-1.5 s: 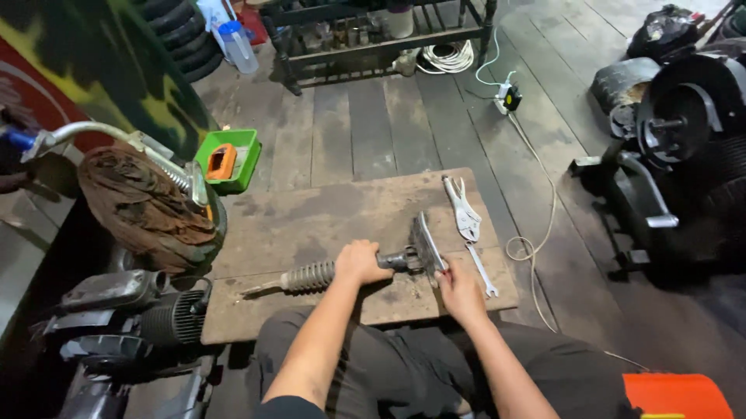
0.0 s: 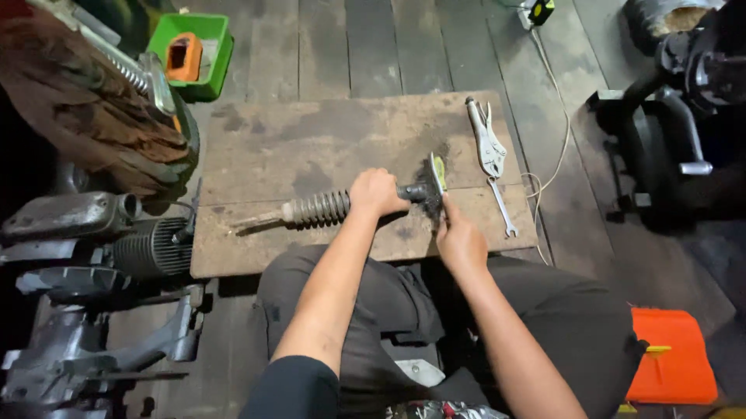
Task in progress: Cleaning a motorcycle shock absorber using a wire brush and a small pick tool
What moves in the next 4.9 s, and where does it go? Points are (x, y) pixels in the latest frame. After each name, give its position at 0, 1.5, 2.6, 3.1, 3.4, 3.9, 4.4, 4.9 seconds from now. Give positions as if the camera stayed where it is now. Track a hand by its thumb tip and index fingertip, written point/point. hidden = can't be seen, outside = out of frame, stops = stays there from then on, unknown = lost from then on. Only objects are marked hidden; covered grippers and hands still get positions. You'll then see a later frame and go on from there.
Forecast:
wire brush with red handle: (436, 190) (438, 194) (429, 183) (429, 179) (447, 173) (438, 176) (427, 176) (440, 172)
right hand: (444, 224)/(444, 197) (447, 230)/(446, 203) (438, 217)/(438, 194) (439, 215)/(442, 190) (450, 209)/(457, 181) (444, 211)/(447, 186) (440, 213)/(440, 188) (446, 207)/(450, 184)

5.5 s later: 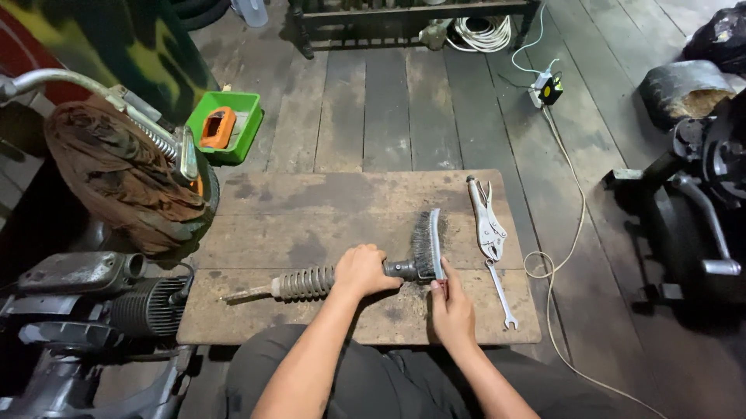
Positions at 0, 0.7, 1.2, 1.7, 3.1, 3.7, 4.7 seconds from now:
wire brush with red handle: (432, 249) (421, 253) (423, 255) (418, 258) (425, 257) (419, 258) (434, 262)
right hand: (436, 285)/(443, 260) (431, 293)/(436, 266) (431, 290)/(437, 271) (432, 295)/(438, 275) (437, 300)/(443, 274) (436, 304)/(436, 276) (452, 303)/(452, 274)

